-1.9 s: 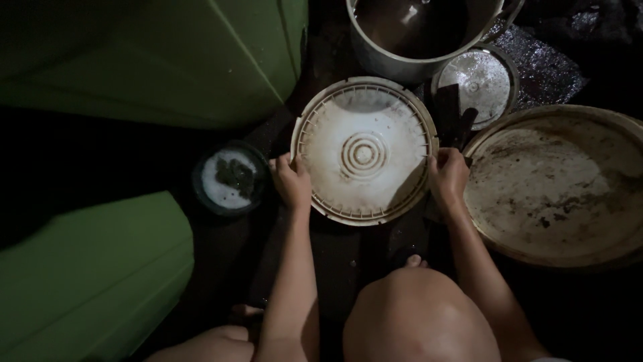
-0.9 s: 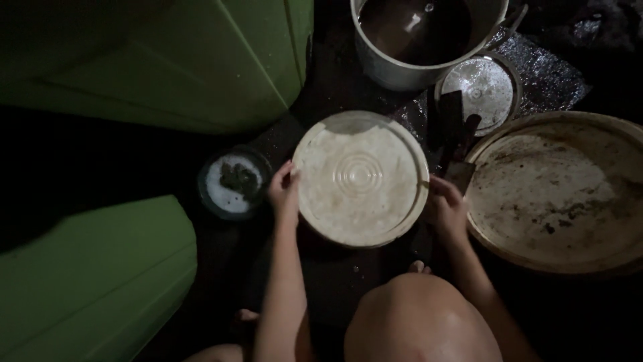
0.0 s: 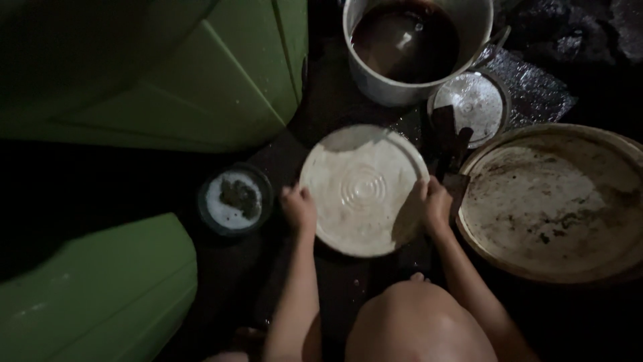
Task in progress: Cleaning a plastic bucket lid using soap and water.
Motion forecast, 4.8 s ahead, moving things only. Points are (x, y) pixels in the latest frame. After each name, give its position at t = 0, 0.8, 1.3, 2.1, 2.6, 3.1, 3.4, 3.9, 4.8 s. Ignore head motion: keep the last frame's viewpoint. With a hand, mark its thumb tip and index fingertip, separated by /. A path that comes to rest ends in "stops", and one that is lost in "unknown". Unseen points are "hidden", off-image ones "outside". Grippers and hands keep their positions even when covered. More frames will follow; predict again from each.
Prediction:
white plastic bucket lid: (364, 190) (360, 187) (360, 189) (363, 178) (374, 176) (362, 180) (360, 175) (358, 176) (363, 152)
left hand: (304, 190)/(301, 187) (299, 182)/(298, 180) (305, 191)/(296, 188) (303, 180)/(296, 177) (275, 168)/(286, 164) (290, 185)/(288, 177) (285, 187)/(287, 174) (283, 185)/(285, 173) (269, 145)/(273, 130)
right hand: (428, 178)/(427, 178) (417, 182)/(423, 176) (417, 184)/(424, 181) (424, 183)/(431, 182) (441, 178)/(456, 168) (438, 196)/(438, 183) (429, 194)/(425, 184) (425, 198)/(421, 189) (451, 186)/(443, 167)

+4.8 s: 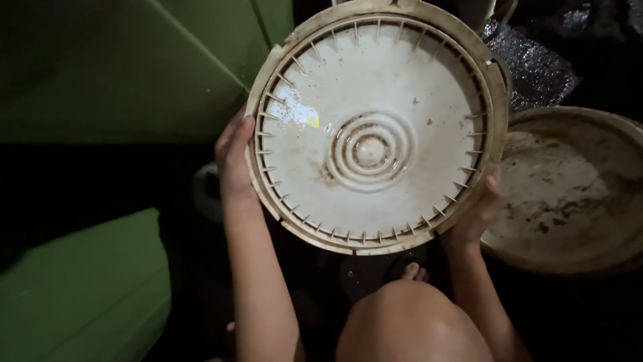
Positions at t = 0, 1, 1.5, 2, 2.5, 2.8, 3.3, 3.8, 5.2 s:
white plastic bucket lid: (375, 131) (373, 137) (369, 139) (357, 139) (358, 138) (361, 136) (347, 142) (347, 140) (352, 163)
left hand: (247, 120)/(255, 98) (242, 135)/(252, 104) (243, 137)/(256, 104) (238, 125)/(257, 109) (240, 131)/(258, 113) (241, 141)/(252, 109) (250, 141)/(260, 113) (246, 140)/(257, 117) (268, 143)/(277, 140)
right hand: (490, 180)/(480, 153) (484, 177)/(470, 169) (478, 176)/(469, 162) (457, 162)/(460, 166) (456, 163)/(461, 166) (457, 166)/(461, 168) (430, 166)/(430, 170) (428, 167)/(430, 171) (441, 179)/(437, 180)

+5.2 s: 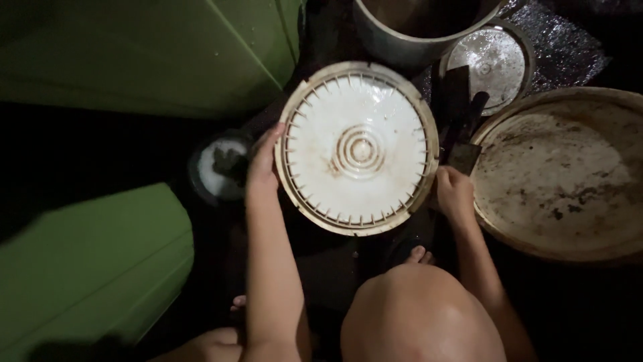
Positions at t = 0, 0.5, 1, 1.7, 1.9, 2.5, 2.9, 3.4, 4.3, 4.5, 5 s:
white plastic bucket lid: (358, 149) (353, 159) (364, 167) (367, 171) (366, 170) (367, 168) (368, 166) (364, 164) (374, 156) stops
dark rectangular scrubbing pad: (455, 85) (455, 85) (438, 73) (303, 146) (315, 126) (329, 116) (349, 114) (390, 133) stops
large metal pot with handles: (426, 18) (426, 18) (426, 18) (426, 18) (426, 18) (426, 18) (426, 18) outside outside (446, 3) (465, 41)
left hand: (278, 127)/(287, 125) (291, 136)/(292, 139) (299, 151)/(288, 143) (290, 166)/(290, 163) (290, 165)/(292, 166) (293, 163)/(292, 164) (295, 166)/(293, 164) (317, 147)/(304, 129) (362, 139)/(351, 114) (366, 141)/(357, 118) (363, 156)/(356, 133)
right hand: (442, 167)/(438, 168) (438, 160)/(447, 149) (437, 98)/(468, 62) (322, 161)/(302, 139) (328, 146)/(320, 119) (331, 137)/(320, 111) (346, 131)/(342, 103) (472, 30)/(449, 47) (449, 98)/(437, 87) (463, 114)/(437, 98) (458, 148)/(444, 137)

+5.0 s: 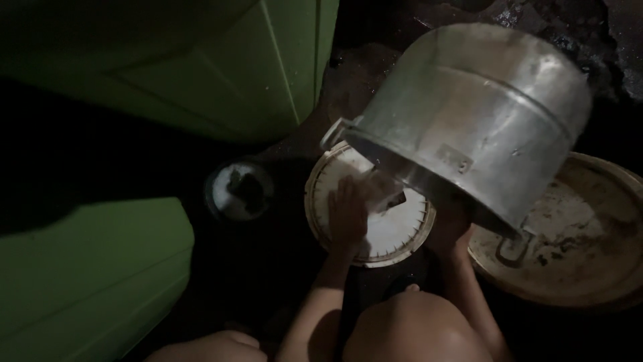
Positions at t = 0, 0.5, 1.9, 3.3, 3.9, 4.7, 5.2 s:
white plastic bucket lid: (370, 202) (370, 202) (377, 200) stops
dark rectangular scrubbing pad: (392, 193) (392, 193) (392, 193) (385, 141) (343, 170) (348, 165) (336, 179)
large metal pot with handles: (470, 126) (468, 84) (479, 47) stops
left hand: (363, 206)/(359, 183) (346, 222)/(348, 227) (322, 211)/(310, 188) (315, 201)/(312, 201) (315, 203)/(314, 208) stops
right hand: (451, 207)/(438, 195) (455, 162)/(442, 155) (344, 219)/(343, 186) (378, 154)/(375, 130) (355, 178)/(335, 156) (348, 178)/(332, 159) (345, 187)/(324, 171)

